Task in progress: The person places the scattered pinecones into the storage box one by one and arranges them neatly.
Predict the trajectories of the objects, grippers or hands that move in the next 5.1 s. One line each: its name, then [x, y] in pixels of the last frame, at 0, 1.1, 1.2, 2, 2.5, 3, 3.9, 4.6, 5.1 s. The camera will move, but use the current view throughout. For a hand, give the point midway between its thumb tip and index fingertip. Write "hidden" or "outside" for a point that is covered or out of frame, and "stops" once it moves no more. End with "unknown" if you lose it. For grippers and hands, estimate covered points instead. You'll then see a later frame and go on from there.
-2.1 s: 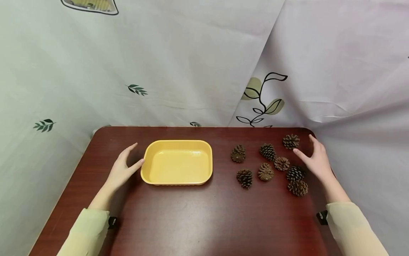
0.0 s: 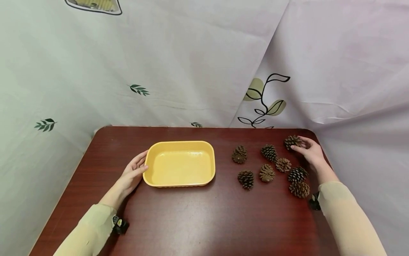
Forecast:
brown pinecone: [293, 143] [267, 137] [259, 139] [209, 156] [181, 165] [164, 172] [159, 175] stops
right hand: [295, 141] [267, 135] [260, 137] [206, 156] [179, 164] [159, 173] [154, 175] [179, 155] [207, 144]

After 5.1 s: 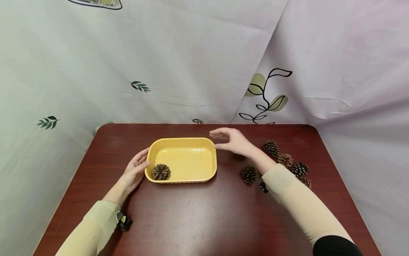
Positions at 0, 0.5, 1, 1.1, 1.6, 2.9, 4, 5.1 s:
brown pinecone: [239, 156] [239, 156] [239, 156] [239, 156] [239, 151] [224, 144] [194, 159] [182, 167]
right hand: [209, 141] [236, 138] [243, 142] [242, 143] [240, 147] [223, 140] [191, 156] [176, 168]

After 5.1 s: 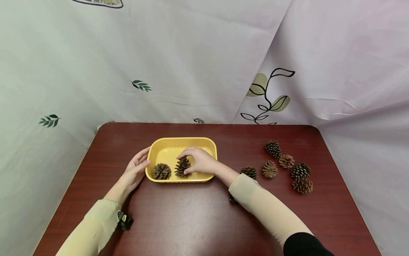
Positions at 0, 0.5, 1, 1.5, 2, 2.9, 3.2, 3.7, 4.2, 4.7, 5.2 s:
right hand: [176, 167] [173, 169] [173, 169] [172, 169] [169, 172] [178, 167] [191, 168] [213, 168] [235, 167] [251, 173] [253, 181]

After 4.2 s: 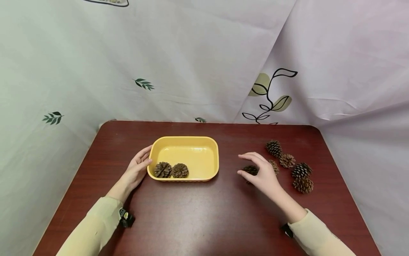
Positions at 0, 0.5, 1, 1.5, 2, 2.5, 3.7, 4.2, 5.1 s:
brown pinecone: [250, 172] [250, 172] [250, 172] [250, 172] [250, 174] [251, 173] [246, 168] [237, 160] [218, 158]
right hand: [237, 166] [252, 172] [254, 180] [255, 180] [252, 178] [252, 176] [247, 169] [238, 161] [217, 157]

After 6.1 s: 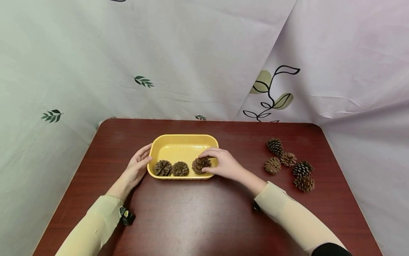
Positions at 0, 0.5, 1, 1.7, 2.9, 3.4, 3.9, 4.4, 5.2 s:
right hand: [197, 165] [193, 170] [189, 170] [187, 171] [207, 163] [229, 156] [248, 155] [266, 157] [277, 162]

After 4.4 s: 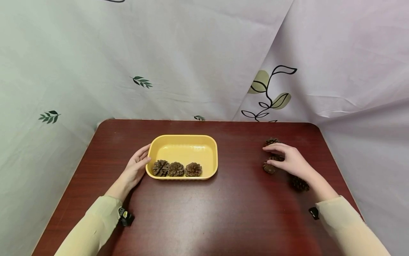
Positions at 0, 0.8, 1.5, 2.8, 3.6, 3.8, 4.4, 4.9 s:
brown pinecone: [270, 167] [270, 167] [270, 165] [266, 162] [248, 158] [240, 158] [221, 156] [211, 158]
right hand: [264, 156] [275, 162] [271, 162] [263, 162] [244, 158] [237, 158] [215, 158] [205, 160]

